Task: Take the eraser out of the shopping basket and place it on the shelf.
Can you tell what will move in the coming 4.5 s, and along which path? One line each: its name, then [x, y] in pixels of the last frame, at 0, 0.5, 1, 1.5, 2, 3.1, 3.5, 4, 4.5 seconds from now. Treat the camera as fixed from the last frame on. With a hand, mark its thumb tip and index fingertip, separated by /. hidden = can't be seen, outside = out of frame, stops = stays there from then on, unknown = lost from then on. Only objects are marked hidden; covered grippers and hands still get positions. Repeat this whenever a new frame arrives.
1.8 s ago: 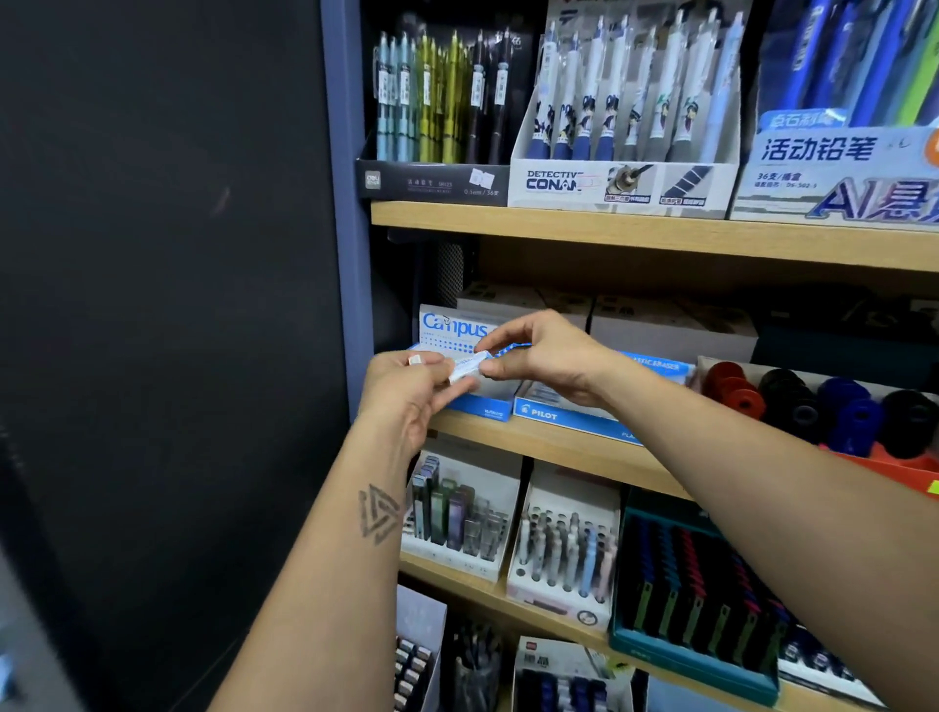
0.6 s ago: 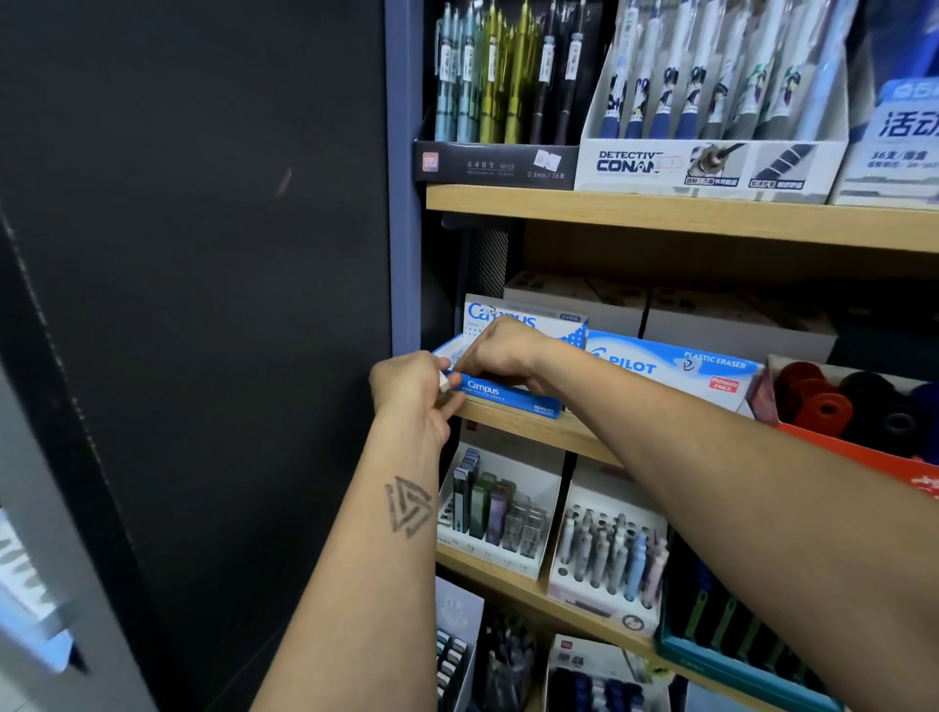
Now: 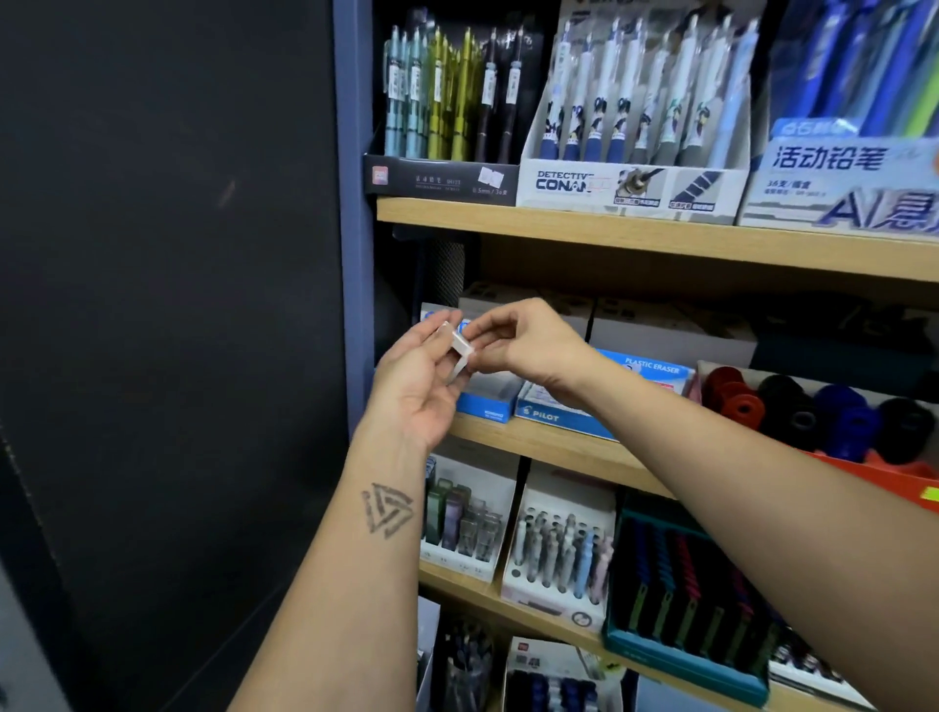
small blue-and-white Pilot eraser: [458, 349] [542, 354] [567, 333] [561, 393] [558, 401] hidden hidden hidden hidden
left hand: [453, 332]/[455, 313] [534, 357]/[526, 353] [574, 370]/[567, 354] [536, 412]/[555, 395] [525, 412]/[551, 380] [660, 483]/[687, 488] outside outside outside
right hand: [474, 366]/[466, 345] [564, 377]/[553, 352] [562, 347]/[565, 334] [578, 404]/[571, 392] [577, 407]/[569, 399] [724, 543]/[681, 542] outside outside outside

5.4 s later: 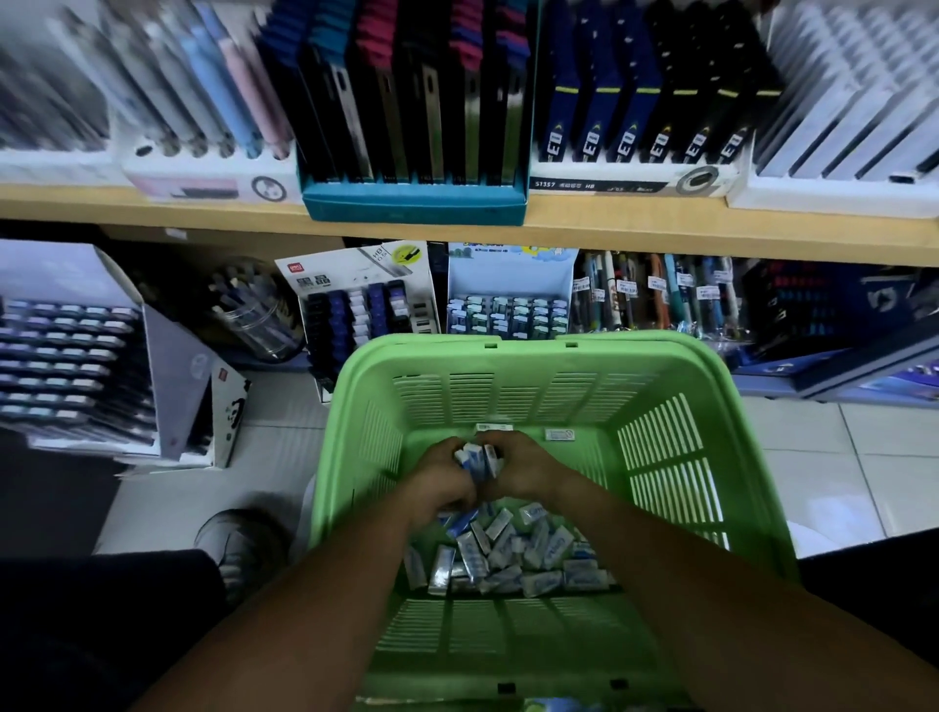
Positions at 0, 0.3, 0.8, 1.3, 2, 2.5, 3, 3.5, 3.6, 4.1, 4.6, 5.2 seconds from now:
bunch of blue-and-white erasers: [478, 462] [501, 449] [483, 416] [442, 390] outside hidden hidden hidden hidden hidden hidden hidden
white Campus eraser: hidden hidden [542, 386] [568, 364] hidden hidden hidden outside outside outside outside hidden
left hand: [468, 499]/[476, 464] [526, 450]/[519, 434] [515, 435]/[498, 385] [521, 398]/[477, 350] unknown
right hand: [482, 501]/[477, 462] [515, 469]/[500, 429] [529, 446]/[511, 382] [539, 407]/[524, 374] unknown

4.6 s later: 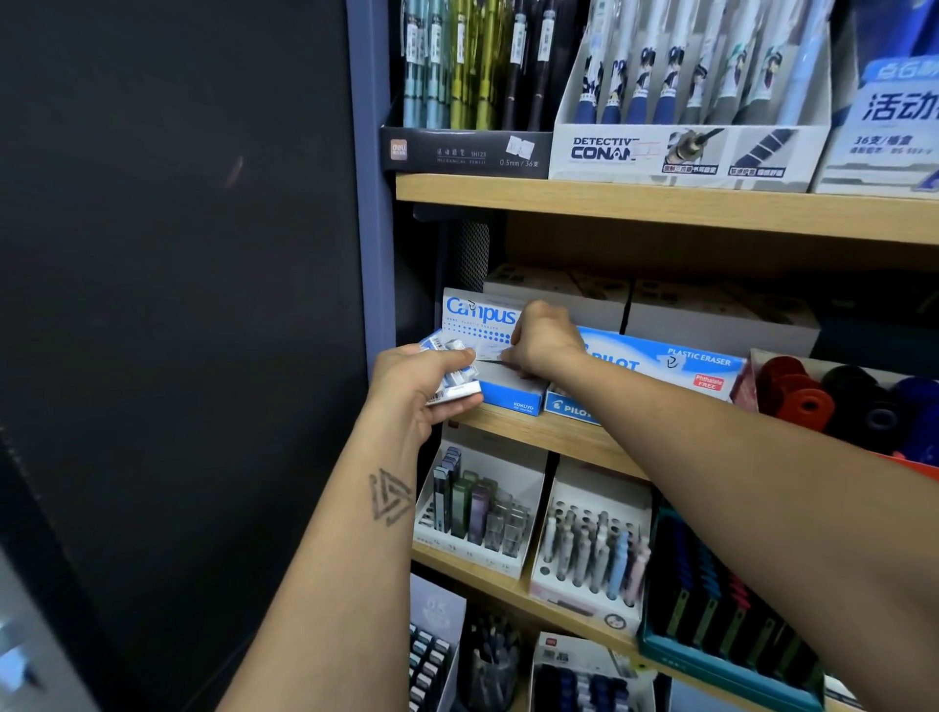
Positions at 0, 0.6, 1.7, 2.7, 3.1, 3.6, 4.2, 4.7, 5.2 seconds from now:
bunch of blue-and-white erasers: [452, 368] [469, 367] [534, 368] [552, 376] [536, 364] [499, 360] [468, 365] [474, 366] [456, 360]
white Campus eraser: hidden hidden hidden hidden [545, 379] [508, 368] [512, 338] [499, 342] [506, 339]
left hand: [483, 357]/[458, 355] [497, 360]/[484, 351] [568, 350]/[529, 342] [585, 368]/[564, 363] [555, 344]/[528, 343] [510, 345]/[509, 346] [493, 352]/[490, 354] [496, 345]/[498, 341] [481, 345]/[475, 342]
right hand: [500, 355]/[516, 340] [478, 341]/[477, 341] [580, 351]/[588, 332] [634, 374]/[626, 366] [566, 395]/[564, 367] [536, 367]/[531, 352] [531, 337]/[528, 328] [505, 346]/[492, 331] [521, 346]/[521, 320]

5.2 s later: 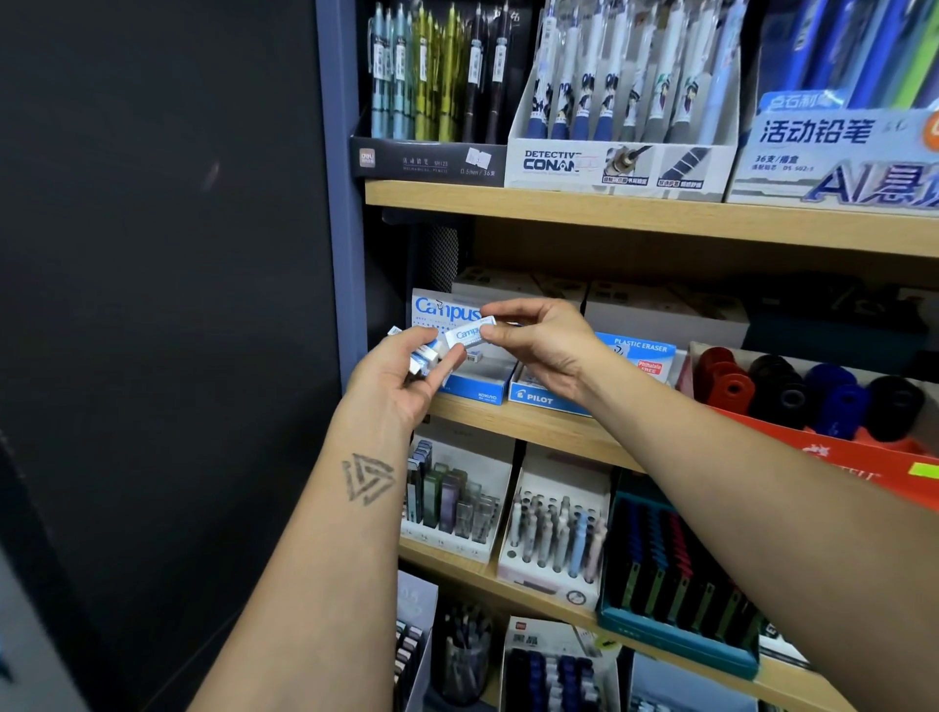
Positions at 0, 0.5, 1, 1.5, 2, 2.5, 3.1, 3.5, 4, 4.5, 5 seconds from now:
bunch of blue-and-white erasers: [424, 354] [416, 354] [413, 351] [401, 353] [438, 348] [485, 357] [489, 361] [493, 360] [493, 364] [502, 369] [501, 368]
white Campus eraser: [469, 333] [464, 338] [465, 340] [455, 356] hidden hidden hidden hidden hidden hidden hidden
small blue-and-white Pilot eraser: hidden hidden hidden hidden hidden [515, 333] [582, 350] hidden hidden hidden hidden
left hand: [447, 339]/[442, 337] [441, 341]/[432, 338] [436, 338]/[424, 335] [421, 338]/[407, 337] [455, 334]/[453, 332] [508, 350]/[509, 340] [517, 348]/[505, 347] [521, 351]/[507, 350] [518, 365]/[514, 348] [531, 378]/[532, 332] [531, 378]/[528, 345]
right hand: [484, 340]/[483, 316] [482, 360]/[478, 326] [478, 357]/[480, 330] [457, 354]/[478, 345] [465, 326]/[457, 318] [528, 347]/[516, 331] [581, 351]/[578, 345] [578, 387]/[581, 365] [585, 381]/[583, 370] [520, 358]/[515, 357] [538, 343]/[542, 323]

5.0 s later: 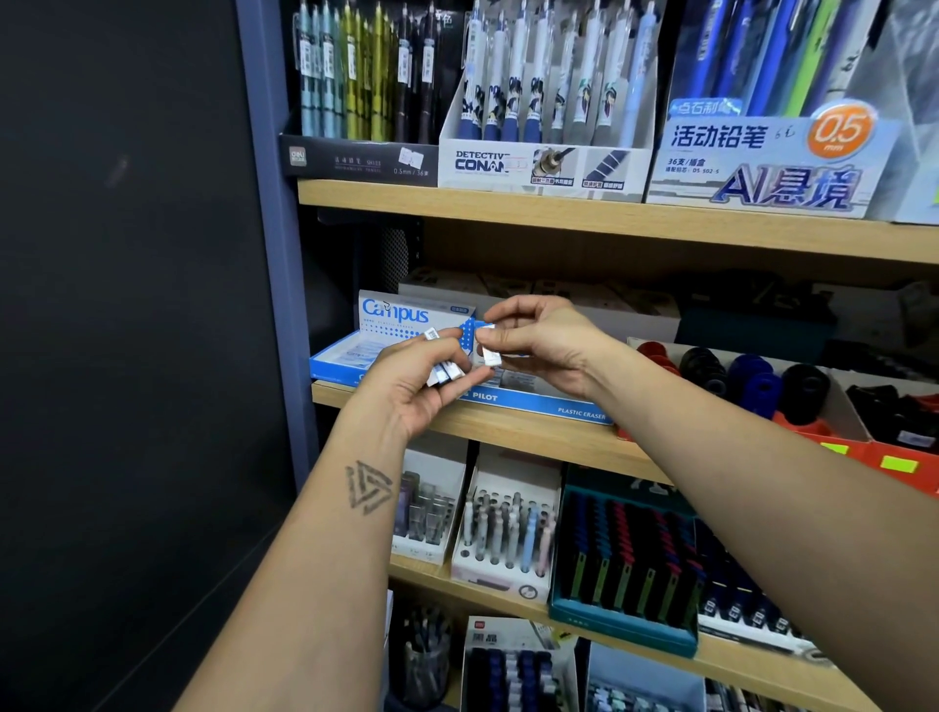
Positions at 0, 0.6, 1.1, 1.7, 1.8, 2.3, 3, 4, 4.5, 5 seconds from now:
small blue-and-white Pilot eraser: [490, 349] [506, 334] [519, 343] hidden hidden hidden hidden hidden hidden hidden
small blue-and-white Pilot eraser: hidden hidden hidden [461, 335] [456, 334] [478, 327] [526, 368] hidden hidden hidden
white Campus eraser: hidden hidden hidden hidden hidden hidden hidden hidden [446, 353] [481, 332]
left hand: [472, 376]/[470, 343] [473, 373]/[469, 345] [474, 370]/[470, 343] [483, 370]/[501, 326] [481, 368]/[497, 326] [469, 356]/[473, 331] [464, 357]/[460, 342] [473, 347]/[472, 344] [457, 340]/[460, 331] [448, 341]/[447, 340]
right hand: [478, 340]/[482, 321] [504, 315]/[490, 318] [523, 362]/[521, 345] [495, 347]/[475, 339] [490, 346]/[467, 341] [492, 337]/[485, 317] [530, 354]/[508, 354] [518, 385]/[520, 384] [456, 369]/[453, 369] [490, 344]/[489, 331]

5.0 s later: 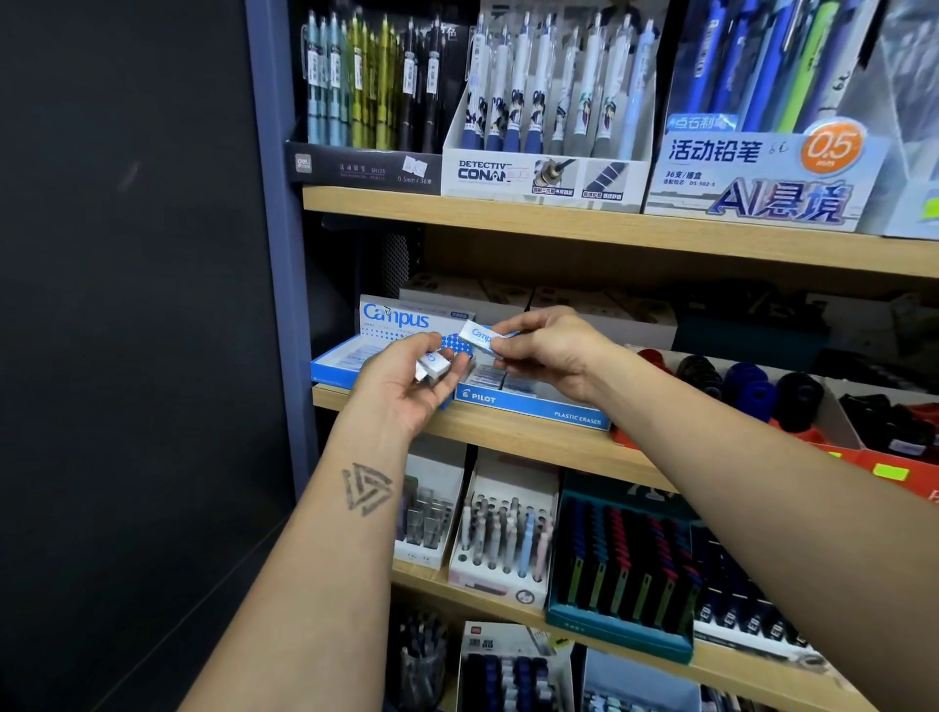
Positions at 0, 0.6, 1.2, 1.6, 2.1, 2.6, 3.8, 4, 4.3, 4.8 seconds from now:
bunch of blue-and-white erasers: [431, 366] [375, 358] [341, 362] [374, 362] [368, 372] [331, 370] hidden hidden hidden hidden
white Campus eraser: [481, 338] [443, 320] hidden hidden hidden hidden hidden hidden hidden hidden
white Campus eraser: hidden hidden hidden [386, 353] [392, 350] [411, 376] hidden hidden hidden hidden
small blue-and-white Pilot eraser: hidden hidden hidden hidden hidden hidden [419, 339] [436, 333] [477, 329] [521, 387]
left hand: [449, 346]/[448, 345] [388, 338]/[385, 337] [357, 348]/[353, 344] [380, 351]/[386, 342] [385, 347]/[391, 348] [336, 364]/[333, 354] [415, 351]/[423, 348] [437, 339]/[441, 343] [466, 340]/[466, 338] [464, 345]/[447, 349]
right hand: [490, 350]/[489, 337] [442, 332]/[449, 325] [408, 371]/[415, 369] [405, 348]/[391, 336] [405, 359]/[388, 336] [399, 376]/[422, 362] [424, 347]/[423, 322] [437, 355]/[437, 329] [480, 345]/[492, 340] [518, 391]/[519, 385]

